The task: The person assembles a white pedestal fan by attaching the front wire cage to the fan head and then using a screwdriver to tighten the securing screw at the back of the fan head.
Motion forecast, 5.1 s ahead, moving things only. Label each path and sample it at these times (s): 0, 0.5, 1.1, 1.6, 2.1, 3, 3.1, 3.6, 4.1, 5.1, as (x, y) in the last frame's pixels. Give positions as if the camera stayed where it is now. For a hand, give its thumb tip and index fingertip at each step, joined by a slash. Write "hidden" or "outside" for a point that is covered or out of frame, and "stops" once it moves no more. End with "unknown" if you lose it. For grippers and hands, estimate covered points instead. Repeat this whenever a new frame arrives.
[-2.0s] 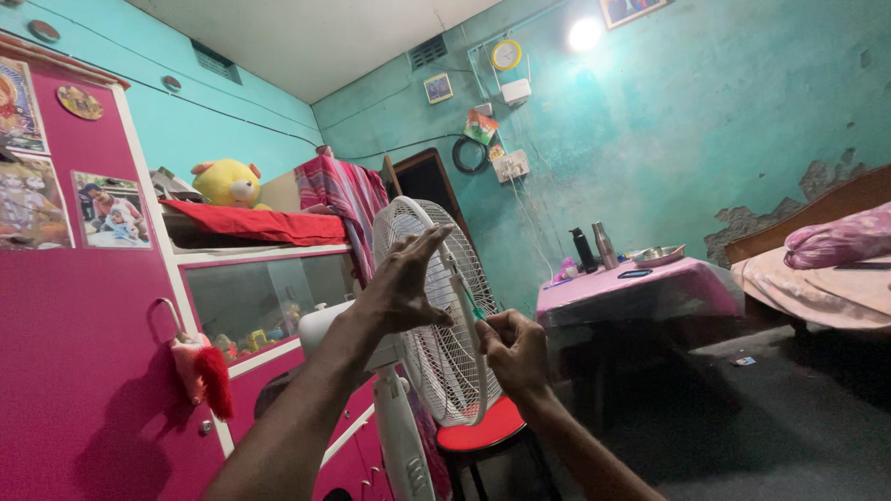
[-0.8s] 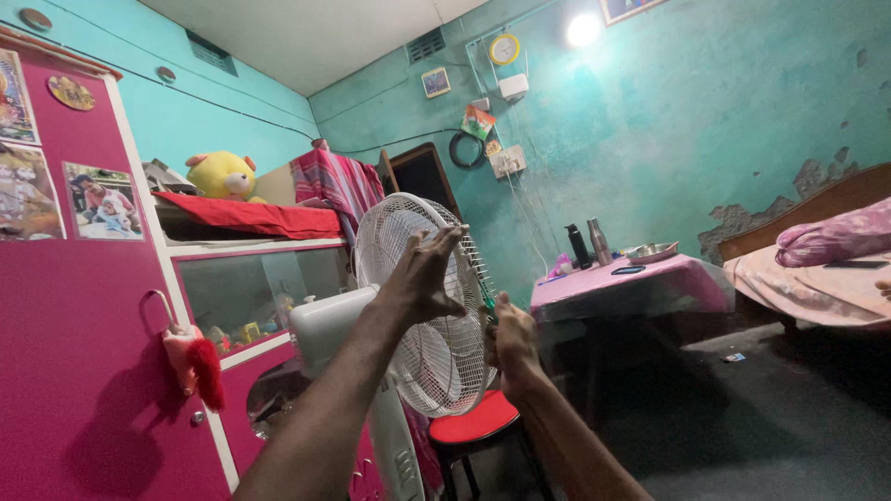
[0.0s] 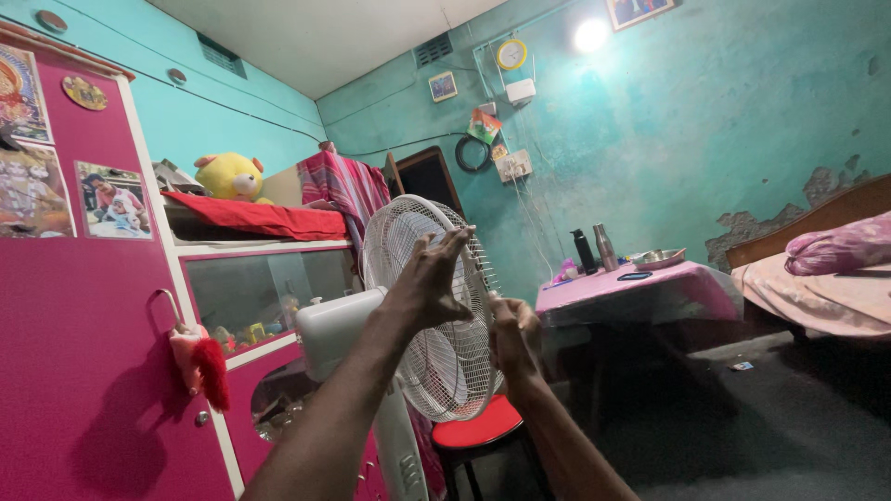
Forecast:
right hand: (495, 301)/(496, 309) (489, 301)/(499, 310) (488, 294)/(509, 295) (492, 293)/(498, 300) (504, 290)/(495, 308) (490, 299)/(501, 294) (493, 299)/(504, 298) (500, 295)/(488, 314) (490, 289)/(499, 289) (485, 292)/(490, 286)

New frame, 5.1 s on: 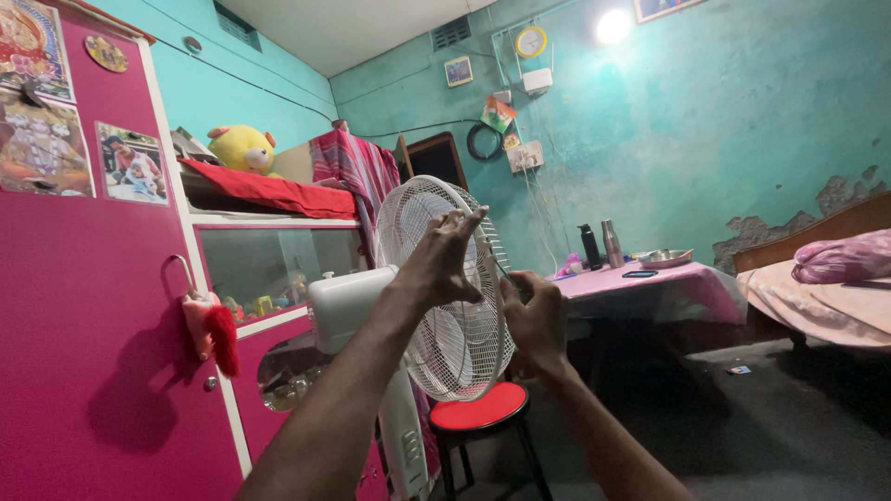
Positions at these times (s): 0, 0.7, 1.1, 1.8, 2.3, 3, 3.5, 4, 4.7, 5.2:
white pedestal fan: (432, 309) (432, 308) (431, 311) (431, 311) (437, 306) (456, 296) (466, 298) (480, 297) (466, 296) (465, 295)
green-handled screwdriver: (508, 280) (507, 275) (507, 283) (507, 290) (505, 276) (498, 257) (500, 255) (510, 264) (497, 263) (494, 261)
left hand: (481, 304)/(483, 203) (483, 303)/(486, 202) (481, 299)/(480, 201) (482, 301)/(479, 199) (490, 309)/(475, 217) (482, 275)/(466, 218) (480, 272)/(468, 220) (488, 273)/(480, 221) (472, 271)/(459, 221) (474, 271)/(461, 221)
right hand: (502, 276)/(506, 270) (516, 271)/(513, 283) (504, 289)/(511, 285) (505, 296)/(512, 294) (506, 280)/(509, 276) (503, 266)/(502, 262) (504, 263)/(500, 259) (511, 266)/(510, 260) (492, 261)/(491, 260) (493, 260)/(492, 261)

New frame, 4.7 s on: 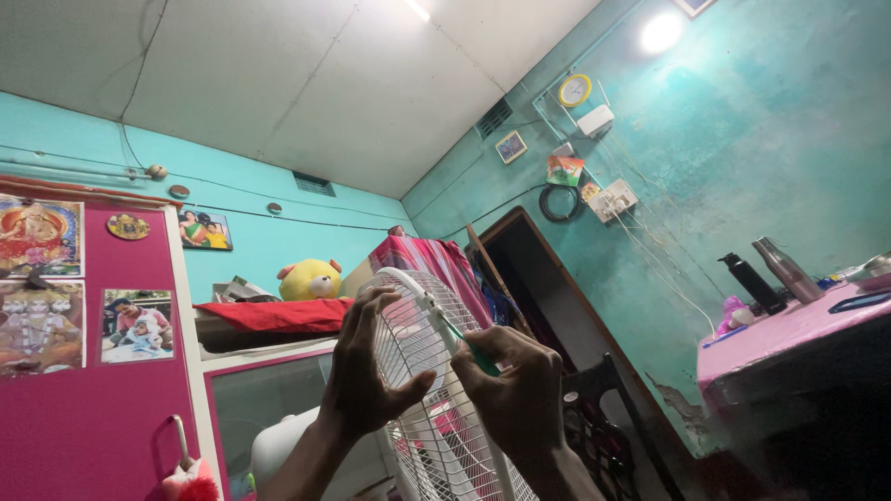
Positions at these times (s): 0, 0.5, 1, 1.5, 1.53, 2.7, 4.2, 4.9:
white pedestal fan: (429, 415) (426, 414) (421, 420) (391, 432) (389, 434) (359, 436) stops
green-handled screwdriver: (471, 348) (470, 344) (470, 345) (461, 342) (460, 344) (480, 353) (488, 352) (483, 358)
left hand: (434, 370)/(394, 296) (438, 369)/(396, 295) (440, 374)/(396, 296) (445, 380)/(389, 297) (446, 381)/(389, 298) (454, 398)/(394, 293) stops
right hand: (459, 347)/(462, 344) (466, 344)/(469, 346) (468, 347)/(471, 349) (461, 355)/(475, 347) (461, 355)/(474, 347) (466, 359)/(492, 362) (484, 355)/(495, 355) (480, 362)/(496, 357)

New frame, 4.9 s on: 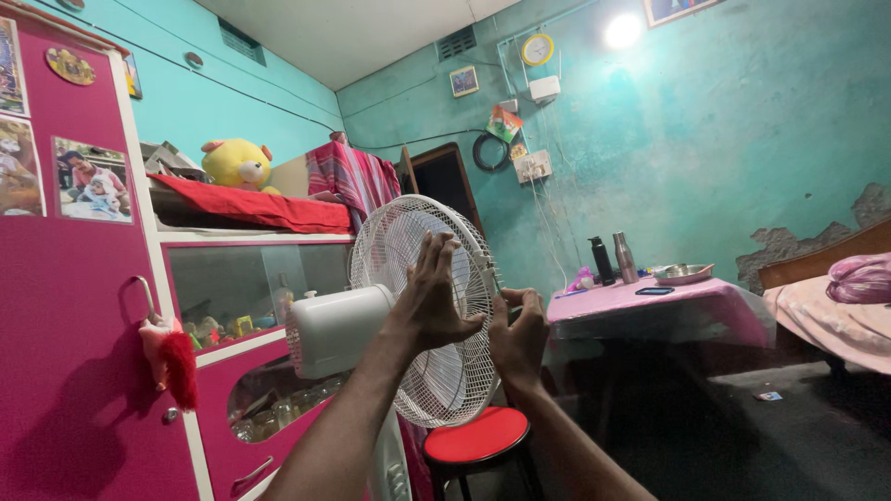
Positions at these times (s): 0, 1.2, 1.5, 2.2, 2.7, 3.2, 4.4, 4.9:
white pedestal fan: (414, 327) (413, 327) (414, 327) (420, 328) (419, 329) (421, 328) (421, 294) (409, 322)
green-handled screwdriver: (498, 295) (499, 294) (502, 295) (504, 289) (501, 287) (501, 285) (483, 235) (444, 232)
left hand: (482, 319)/(450, 238) (484, 323)/(453, 242) (484, 323)/(452, 240) (481, 324)/(451, 241) (484, 323)/(453, 242) (484, 323)/(455, 243) (371, 252)/(353, 246) (346, 289)/(335, 286)
right hand: (498, 297)/(506, 296) (498, 298)/(505, 297) (500, 296)/(507, 295) (506, 288)/(501, 292) (502, 288)/(508, 292) (508, 291)/(503, 299) (481, 234)/(472, 251) (438, 231)/(424, 248)

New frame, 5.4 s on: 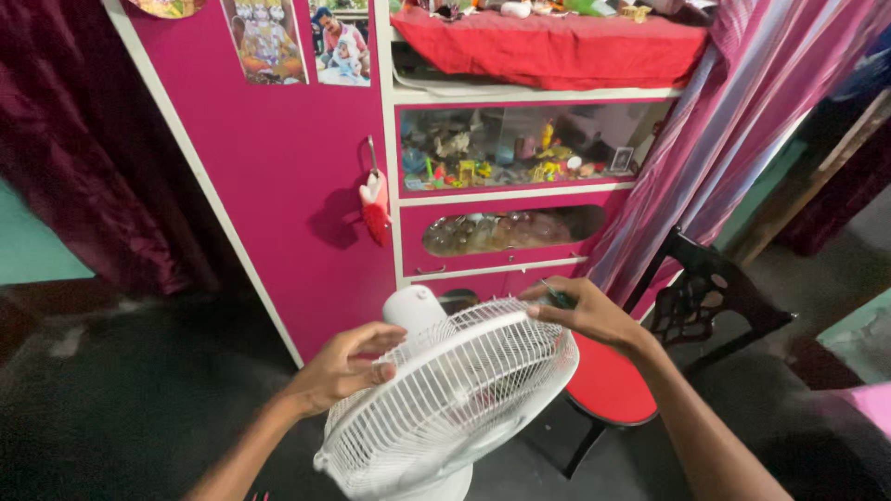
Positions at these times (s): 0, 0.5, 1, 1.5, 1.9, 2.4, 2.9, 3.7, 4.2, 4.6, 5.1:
white pedestal fan: (448, 397) (454, 402) (432, 410) (422, 411) (384, 376) (343, 293) (332, 292) (310, 280) (281, 283) (284, 300) (318, 295)
green-handled screwdriver: (555, 295) (551, 295) (550, 311) (562, 312) (507, 280) (436, 209) (431, 210) (415, 210) (430, 253) (407, 271) (532, 349)
left hand: (395, 364)/(401, 326) (399, 456)/(343, 359) (377, 461)/(326, 366) (360, 457)/(313, 357) (322, 413)/(283, 327) (272, 317)/(235, 251) (259, 307)/(231, 239) (233, 294)/(206, 222) (211, 308)/(147, 253) (252, 285)/(288, 283) (523, 336)/(524, 336)
right hand: (531, 312)/(525, 299) (533, 305)/(525, 284) (526, 315)/(519, 305) (532, 308)/(529, 310) (478, 278)/(480, 278) (408, 208)/(415, 215) (402, 206)/(412, 216) (388, 214)/(397, 218) (432, 236)/(420, 232) (408, 261)/(393, 247) (548, 376)/(534, 356)

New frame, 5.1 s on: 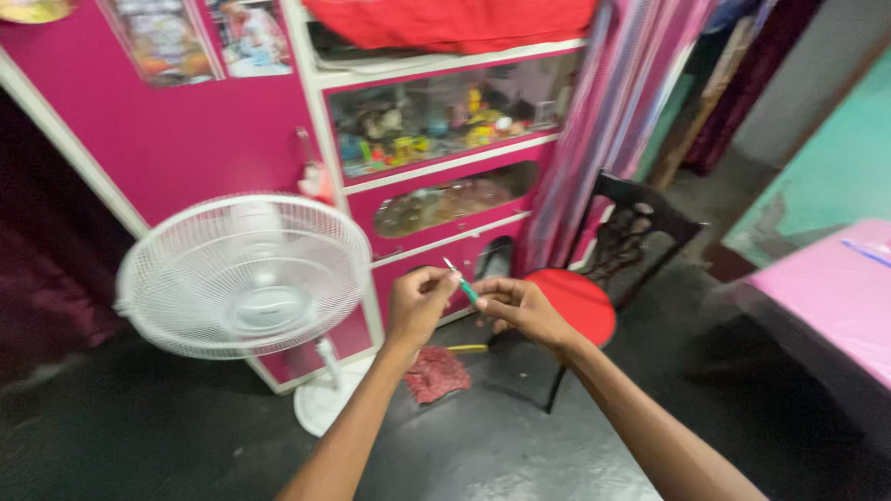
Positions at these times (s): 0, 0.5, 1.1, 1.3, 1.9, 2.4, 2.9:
green-handled screwdriver: (464, 285) (691, 300) outside outside (876, 345) (868, 318) (868, 318)
left hand: (455, 276)/(457, 278) (682, 287)/(672, 284) (766, 264)/(759, 262) (784, 259)/(773, 256) (802, 271)/(788, 272) (735, 258)/(724, 256) (581, 272)/(574, 272)
right hand: (481, 304)/(469, 293) (705, 323)/(688, 324) outside outside (875, 360)/(869, 362) (887, 320)/(874, 323) (793, 295)/(780, 296)

